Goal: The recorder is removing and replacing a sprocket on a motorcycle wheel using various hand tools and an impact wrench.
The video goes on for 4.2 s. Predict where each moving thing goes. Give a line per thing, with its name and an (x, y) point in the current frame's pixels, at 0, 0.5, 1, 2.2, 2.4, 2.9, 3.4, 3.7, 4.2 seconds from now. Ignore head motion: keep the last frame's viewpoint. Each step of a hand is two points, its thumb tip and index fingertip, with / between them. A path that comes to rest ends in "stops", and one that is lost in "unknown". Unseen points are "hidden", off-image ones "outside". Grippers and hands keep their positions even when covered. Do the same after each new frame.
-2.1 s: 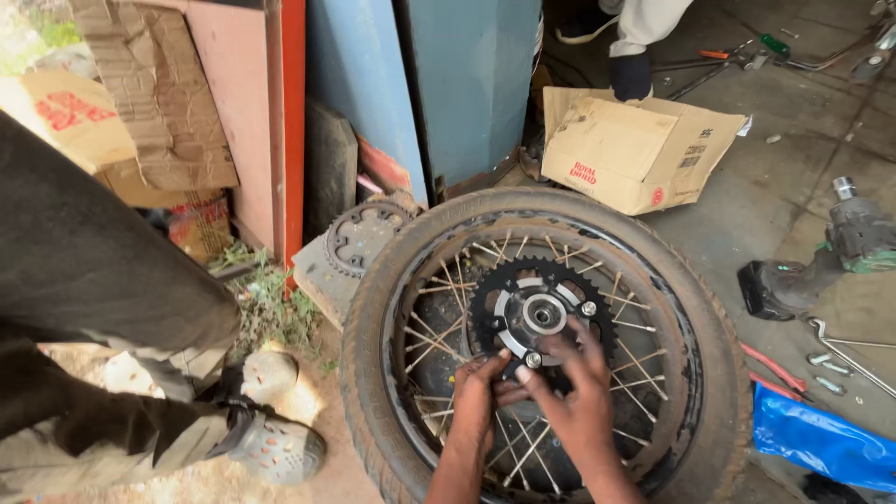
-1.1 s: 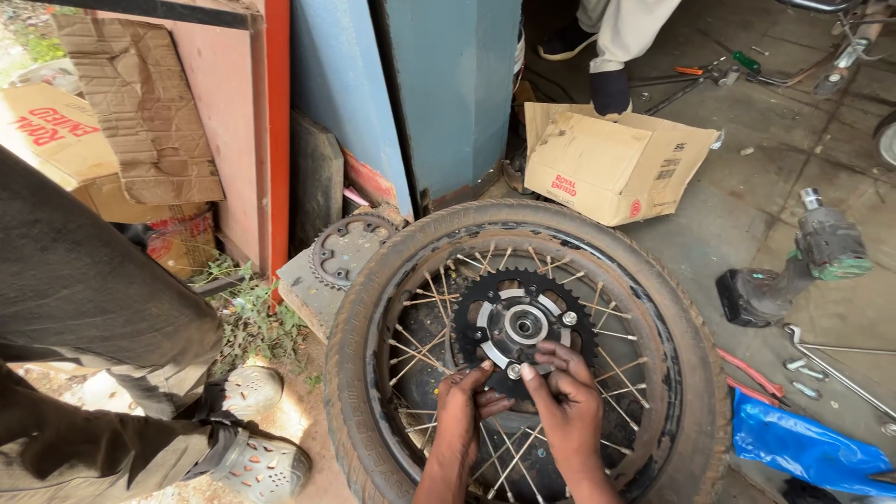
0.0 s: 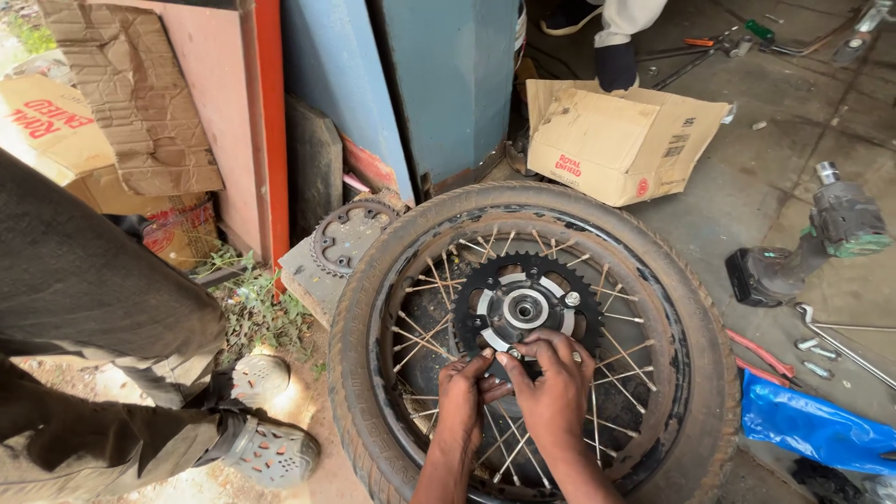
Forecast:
black rag: (832, 483) (832, 483) (832, 483) (728, 484) (712, 483) (782, 449) (737, 464) (764, 415) (729, 427)
silver sprocket bolt: (818, 370) hidden hidden (775, 476) (759, 458) (715, 407) (766, 392) (758, 399) (751, 404)
left hand: (486, 352)/(497, 358) (481, 350)/(486, 350) (482, 350)/(490, 355) (718, 494)/(676, 489) (704, 486)/(671, 472) (656, 407)/(666, 448) (694, 437)/(679, 441) (691, 430)/(682, 430) (683, 413)/(681, 413)
right hand: (501, 360)/(519, 353) (501, 356)/(519, 348) (771, 377)/(750, 344) outside/(730, 500) outside/(690, 493) (782, 454)/(770, 406) (717, 438)/(694, 434) (761, 389)/(745, 378) (696, 386)/(688, 386)

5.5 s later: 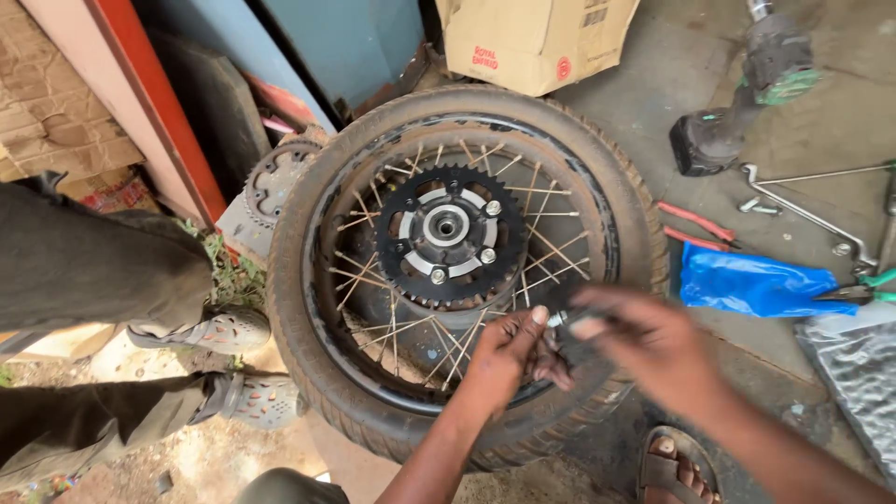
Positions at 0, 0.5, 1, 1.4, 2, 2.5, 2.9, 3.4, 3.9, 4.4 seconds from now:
black rag: (581, 315) (619, 308) (567, 334) (570, 326) (755, 353) hidden hidden hidden hidden hidden
silver sprocket bolt: (556, 321) (558, 333) (550, 342) (553, 341) (485, 305) (358, 290) hidden hidden hidden hidden
left hand: (536, 314)/(551, 339) (545, 325)/(550, 361) (532, 323)/(551, 364) (531, 321)/(547, 362) (467, 298)/(473, 336) (367, 291)/(358, 295) (369, 285)/(360, 267) (385, 284)/(389, 271) (383, 281)/(391, 262) (348, 239)/(378, 255)
right hand: (598, 328)/(584, 297) (631, 271)/(620, 276) (570, 351)/(573, 322) (584, 341)/(569, 307) (740, 358)/(747, 339) (652, 348)/(652, 314) (585, 372)/(587, 342) (623, 378)/(617, 352) (614, 377)/(606, 349) (621, 380)/(614, 355)

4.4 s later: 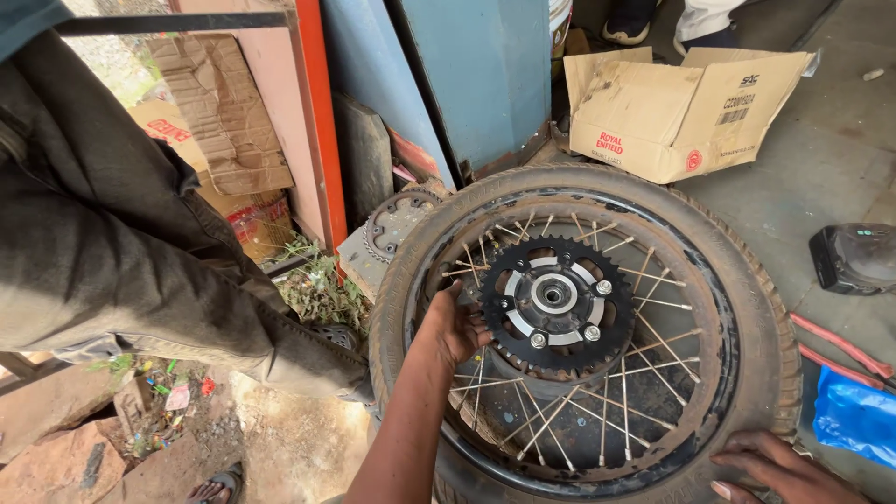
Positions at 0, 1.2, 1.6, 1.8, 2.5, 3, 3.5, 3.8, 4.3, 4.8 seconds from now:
silver flange nut: hidden hidden hidden (574, 327) (439, 312) (434, 313) (425, 314) stops
left hand: (458, 285)/(482, 305) (467, 294)/(472, 298) (479, 296)/(488, 297) stops
right hand: (725, 494)/(716, 463) outside unknown

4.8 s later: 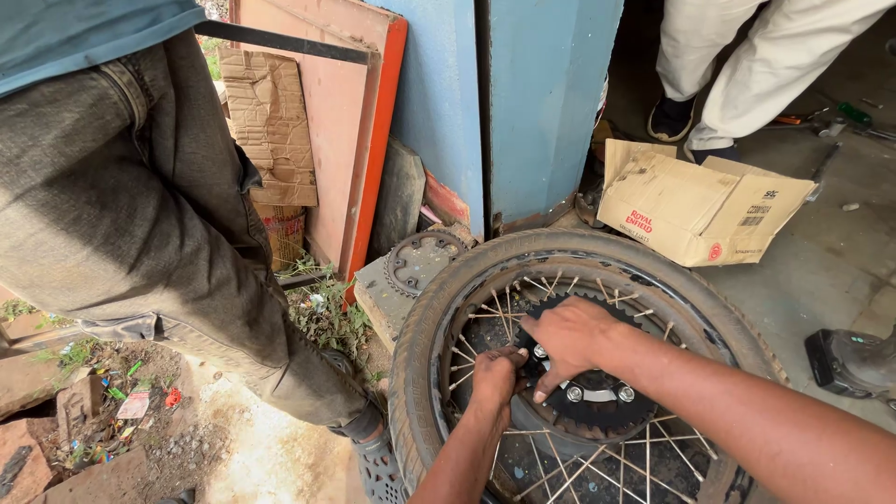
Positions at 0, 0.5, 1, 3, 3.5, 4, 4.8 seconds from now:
spoked motorcycle wheel with black sprocket: (585, 392) (585, 392) (585, 392) (618, 376) (611, 384) (617, 383) (573, 371)
silver flange nut: (540, 350) (541, 351) hidden (664, 364) stops
left hand: (524, 352)/(531, 355) (522, 351)/(528, 354) (519, 358)/(523, 359) (524, 467)/(481, 425) (526, 492)/(487, 471) outside outside
right hand: (546, 405)/(564, 345) (545, 399)/(561, 343) (538, 369)/(547, 356) (723, 496)/(796, 470) (730, 499)/(803, 447) (767, 452)/(865, 430) (826, 424)/(850, 414)

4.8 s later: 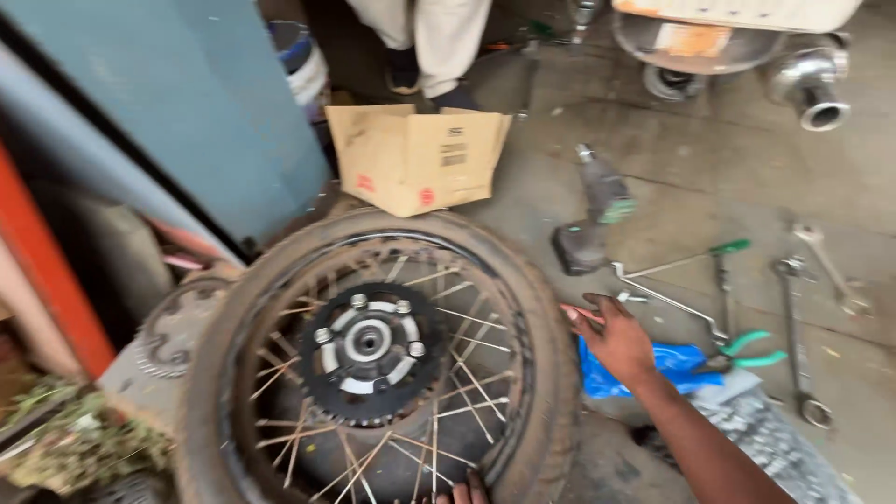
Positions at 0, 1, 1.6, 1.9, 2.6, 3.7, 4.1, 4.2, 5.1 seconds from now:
spoked motorcycle wheel with black sprocket: (375, 372) (394, 378) stops
black rag: (652, 442) (652, 442) (671, 439) (622, 422) (536, 484) (563, 434) outside outside (537, 496)
silver sprocket bolt: (637, 298) (624, 315) (500, 449) (493, 460) hidden (503, 489) (504, 494) (505, 495) outside
left hand: (479, 461)/(474, 456) (556, 470)/(503, 430) (487, 448)/(497, 456) (481, 456)/(497, 469) (501, 499)/(498, 490) outside/(504, 483) outside/(500, 499) outside/(506, 503) (506, 501)/outside
right hand: (573, 312)/(588, 294) (632, 342)/(633, 331) (650, 445)/(659, 412) (621, 433)/(619, 393) (523, 469)/(517, 459) (548, 418)/(547, 420) (515, 483)/(526, 484) (512, 478)/(515, 479) (524, 490)/(526, 478)

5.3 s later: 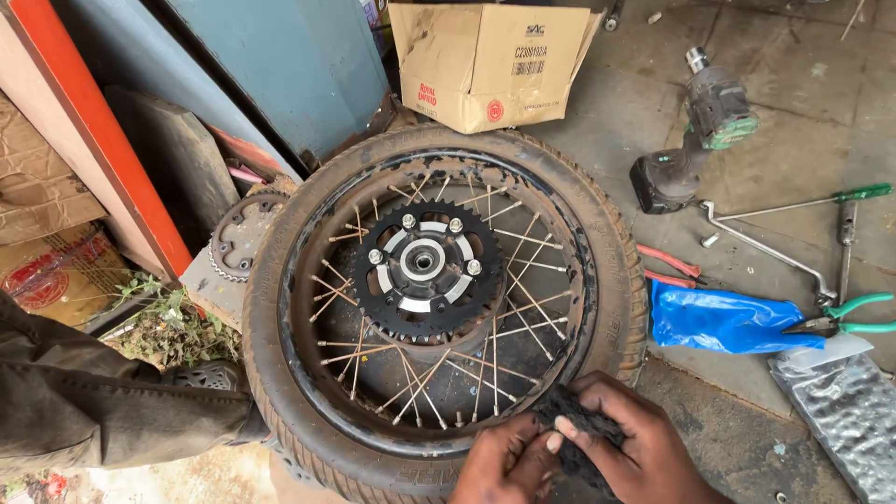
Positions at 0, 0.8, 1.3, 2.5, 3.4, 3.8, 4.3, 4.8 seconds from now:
black rag: (577, 441) (562, 428) (667, 371) hidden hidden hidden hidden hidden
silver sprocket bolt: (553, 439) (552, 435) (550, 432) (447, 360) hidden hidden hidden hidden
left hand: (555, 439)/(563, 433) (546, 450)/(547, 449) (552, 449)/(554, 427) (433, 359)/(445, 355) (445, 343)/(457, 336) (439, 354)/(448, 348) (443, 366)/(446, 354) (429, 364)/(444, 362)
right hand: (570, 428)/(580, 418) (567, 433)/(563, 412) (655, 363)/(640, 358) (487, 327)/(467, 300) (472, 305)/(457, 287) (470, 310)/(454, 292) (473, 326)/(460, 311) (473, 327)/(461, 310)

